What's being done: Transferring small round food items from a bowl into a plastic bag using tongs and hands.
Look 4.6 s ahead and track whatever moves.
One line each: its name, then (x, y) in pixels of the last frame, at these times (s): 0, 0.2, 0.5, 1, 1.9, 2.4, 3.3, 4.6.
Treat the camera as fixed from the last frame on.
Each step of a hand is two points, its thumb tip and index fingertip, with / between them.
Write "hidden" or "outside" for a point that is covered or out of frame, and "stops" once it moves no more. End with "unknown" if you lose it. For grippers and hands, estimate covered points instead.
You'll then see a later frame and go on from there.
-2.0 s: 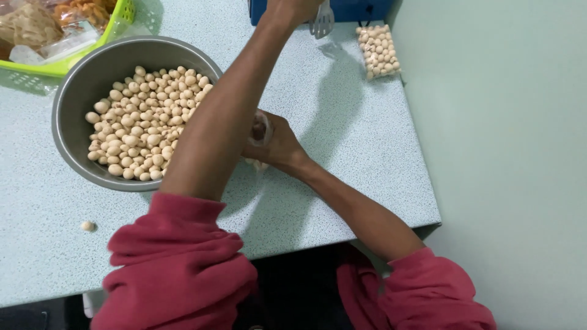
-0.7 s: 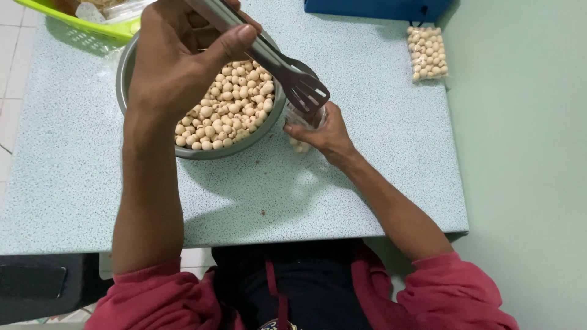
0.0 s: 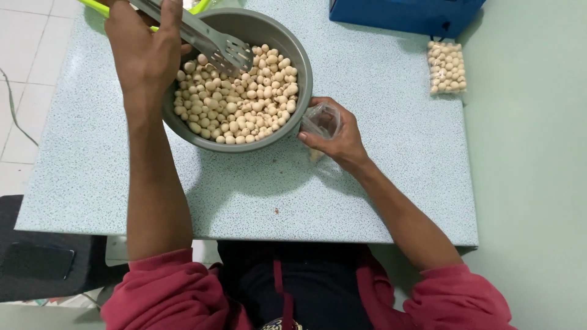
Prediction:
gray slotted tongs: (191, 27) (185, 19) (203, 34) (208, 37) (218, 43) (221, 43) (270, 56) (223, 53)
left hand: outside outside (197, 6)/(177, 3) (202, 19)/(188, 20) (212, 19)/(215, 34) (212, 15)/(202, 23) (265, 32)/(245, 30) (220, 28)/(204, 30)
right hand: (299, 139)/(305, 108) (300, 139)/(305, 107) (300, 138)/(305, 108) (300, 139)/(306, 111) (301, 139)/(307, 119) (300, 141)/(305, 123) (300, 143)/(304, 115) (298, 141)/(302, 120)

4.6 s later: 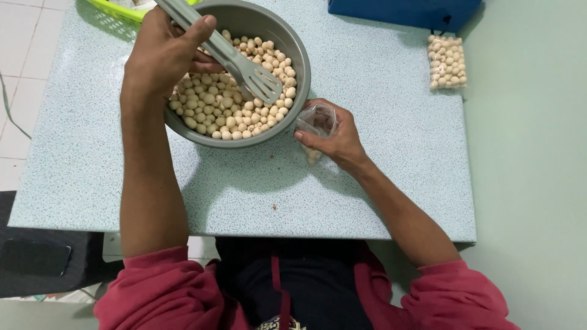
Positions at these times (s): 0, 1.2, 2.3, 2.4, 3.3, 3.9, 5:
gray slotted tongs: (218, 46) (254, 47) (228, 50) (228, 49) (237, 42) (240, 35) (224, 46)
left hand: (214, 19)/(198, 21) (238, 13)/(220, 21) (225, 19)/(215, 18) (228, 23)/(220, 28) (225, 6)/(216, 17) (217, 0)/outside (218, 18)/(212, 30)

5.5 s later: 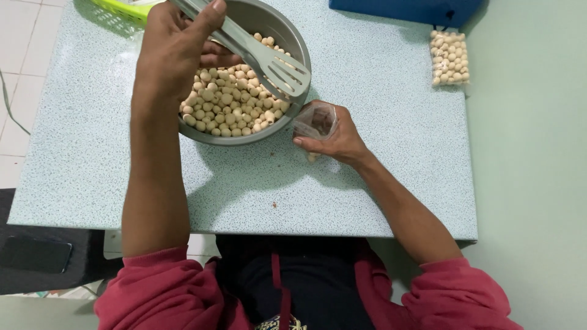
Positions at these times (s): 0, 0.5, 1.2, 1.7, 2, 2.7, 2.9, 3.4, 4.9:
gray slotted tongs: (238, 40) (264, 47) (265, 23) (365, 44) (348, 40) (348, 38) (346, 41) (316, 45) (258, 41)
open clear plastic bag: (316, 126) (316, 128) (357, 101) (393, 81) (391, 82) (387, 83) (386, 84) (379, 86) (320, 124)
left hand: (223, 4)/(212, 13) (251, 15)/(232, 17) (240, 1)/outside (365, 78)/(345, 51) (348, 70)/(329, 49) (340, 55)/(331, 43) (343, 64)/(327, 48) (335, 52)/(308, 26) (251, 11)/(228, 3)
right hand: (296, 143)/(297, 122) (298, 144)/(300, 115) (336, 107)/(341, 89) (377, 74)/(386, 59) (373, 76)/(383, 59) (370, 77)/(378, 59) (367, 78)/(376, 62) (356, 86)/(366, 67) (298, 138)/(302, 111)

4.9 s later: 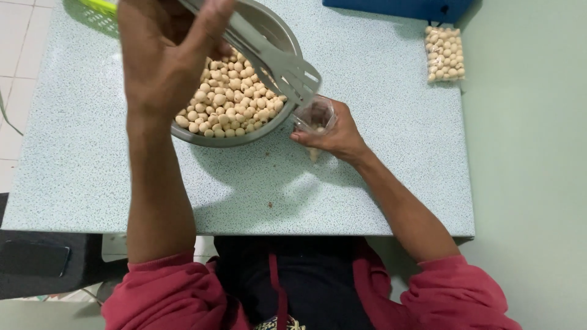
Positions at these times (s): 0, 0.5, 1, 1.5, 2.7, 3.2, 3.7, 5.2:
gray slotted tongs: (248, 41) (195, 39) (206, 44) (204, 41) (251, 47) (244, 36) (204, 39) (194, 32)
left hand: (239, 10)/(216, 2) outside (196, 12)/(175, 14) (195, 14)/(179, 17) (236, 17)/(225, 22) (223, 13)/(214, 10) (194, 3)/(174, 9) (190, 6)/(174, 20)

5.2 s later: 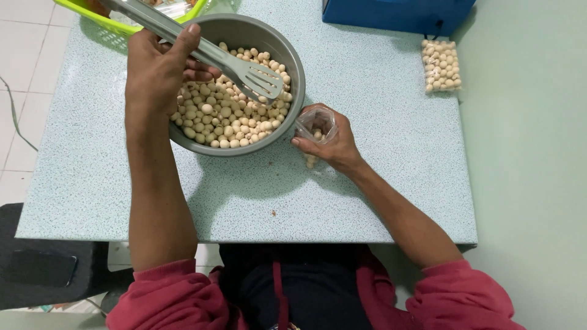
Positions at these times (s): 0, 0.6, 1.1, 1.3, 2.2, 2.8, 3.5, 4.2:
gray slotted tongs: (202, 50) (246, 59) (198, 40) (193, 45) (195, 49) (211, 48) (240, 58) (209, 54)
left hand: (198, 27)/(184, 40) (241, 35)/(227, 39) (192, 9)/(168, 1) (194, 22)/(183, 33) (199, 31)/(187, 40) (203, 25)/(196, 38) (230, 33)/(223, 39) (205, 32)/(192, 39)

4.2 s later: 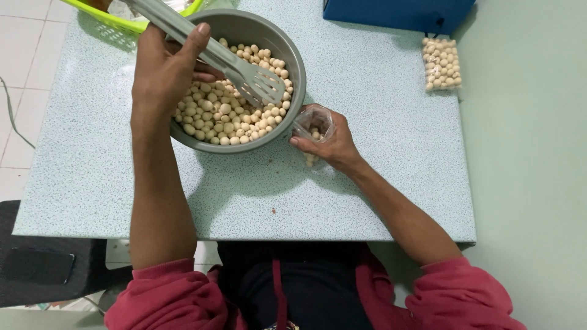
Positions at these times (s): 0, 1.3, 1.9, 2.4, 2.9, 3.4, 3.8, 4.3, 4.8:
gray slotted tongs: (209, 50) (219, 53) (240, 54) (220, 44) (114, 188) (214, 185) (162, 174) (165, 72) (288, 57)
open clear plastic bag: (314, 132) (313, 133) (314, 134) (314, 132) (315, 133) (315, 130) (325, 122) (334, 116) (323, 128)
round cream snack ball: hidden hidden (278, 142) (278, 142) (280, 151) (282, 163) (284, 173) (309, 96) hidden
left hand: (205, 29)/(192, 36) (210, 26)/(205, 39) (229, 27)/(214, 33) (184, 13)/(161, 7) (189, 190)/(161, 163) (247, 201)/(230, 186) (236, 183)/(209, 151) (255, 72)/(214, 42) (317, 65)/(278, 28)
right hand: (292, 142)/(296, 123) (292, 145)/(294, 122) (294, 144)/(294, 121) (293, 145)/(295, 120) (292, 141)/(297, 120) (294, 139)/(299, 115) (302, 129)/(307, 108) (311, 121)/(315, 103) (300, 131)/(306, 110)

